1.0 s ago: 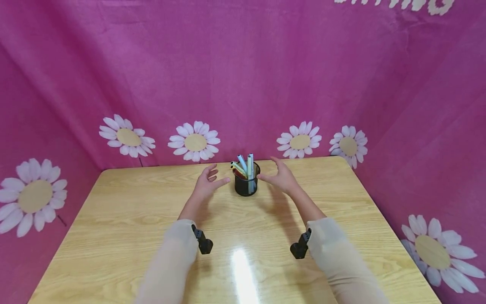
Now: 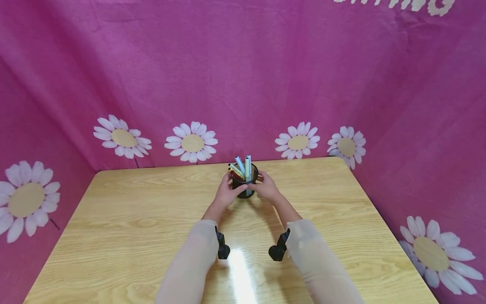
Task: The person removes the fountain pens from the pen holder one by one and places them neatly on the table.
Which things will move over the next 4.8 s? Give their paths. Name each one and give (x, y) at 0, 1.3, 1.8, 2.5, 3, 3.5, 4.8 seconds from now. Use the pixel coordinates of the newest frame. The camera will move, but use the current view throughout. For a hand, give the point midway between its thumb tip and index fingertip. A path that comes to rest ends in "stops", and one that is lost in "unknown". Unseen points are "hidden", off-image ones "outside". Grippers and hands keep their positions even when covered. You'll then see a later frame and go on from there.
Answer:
black mesh pen holder: (245, 184) (231, 210) stops
pale green pen: (248, 172) (233, 198) (232, 201) stops
light blue pen: (250, 169) (235, 195) (233, 195) (232, 199) stops
light blue pen: (241, 167) (226, 191) (225, 195) stops
left hand: (243, 176) (230, 200) stops
right hand: (254, 177) (241, 202) (241, 206) (246, 190) (238, 185) (234, 187) (233, 189)

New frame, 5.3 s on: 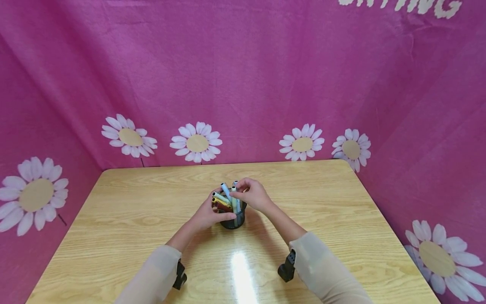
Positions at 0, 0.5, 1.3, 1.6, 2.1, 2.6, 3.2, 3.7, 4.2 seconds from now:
pale green pen: (235, 202) (237, 201) (237, 194) (240, 189) (252, 183) (261, 186) (265, 192) (267, 197) (267, 201)
right hand: (236, 190) (239, 186) (243, 176) (247, 168) (255, 160) (261, 162) (264, 169) (266, 173) (267, 178)

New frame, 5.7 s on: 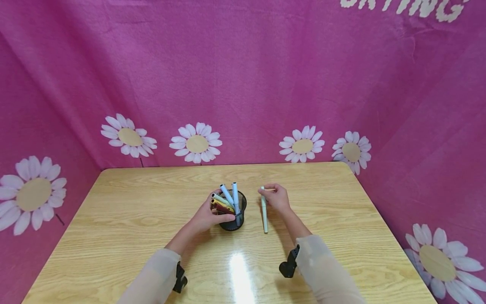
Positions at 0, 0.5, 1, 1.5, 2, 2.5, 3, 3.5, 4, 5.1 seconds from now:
pale green pen: (264, 210) (263, 212) (264, 214) (256, 215) stops
right hand: (263, 187) (263, 189) (262, 192) (261, 194) (261, 194) (258, 188) (251, 182) (242, 182) (237, 185) (239, 180)

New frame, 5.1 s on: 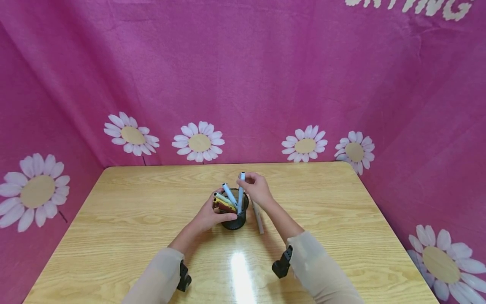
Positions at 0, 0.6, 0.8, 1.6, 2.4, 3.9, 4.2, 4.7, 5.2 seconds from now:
light blue pen: (241, 193) (246, 181) (247, 178) (260, 177) (267, 189) (273, 203) (274, 204) (272, 206) (270, 208)
right hand: (242, 179) (248, 163) (250, 159) (260, 158) (265, 170) (271, 184) (271, 185) (270, 187) (267, 190)

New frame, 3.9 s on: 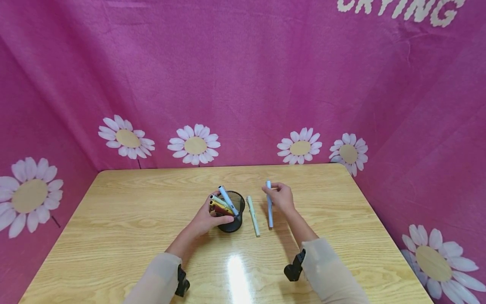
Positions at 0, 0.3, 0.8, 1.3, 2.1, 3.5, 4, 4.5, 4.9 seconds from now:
light blue pen: (270, 204) (270, 206) (268, 208) (266, 210) (265, 212) (263, 215) stops
right hand: (267, 185) (268, 187) (266, 189) (263, 191) (261, 194) stops

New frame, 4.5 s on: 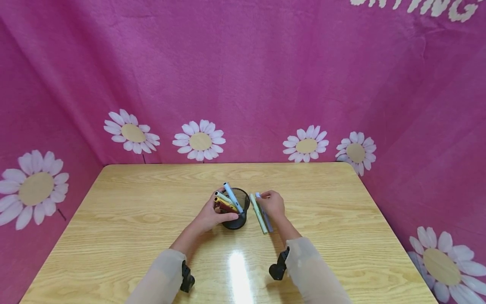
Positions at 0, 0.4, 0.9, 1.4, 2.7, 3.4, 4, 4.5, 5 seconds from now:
light blue pen: (233, 198) (233, 198) (233, 198) (233, 198) (234, 198) (235, 199) (235, 196) (237, 193) (238, 187)
right hand: (261, 195) (263, 193) (257, 185) (247, 180) (228, 184) (228, 187) (230, 182) (233, 177) (234, 172)

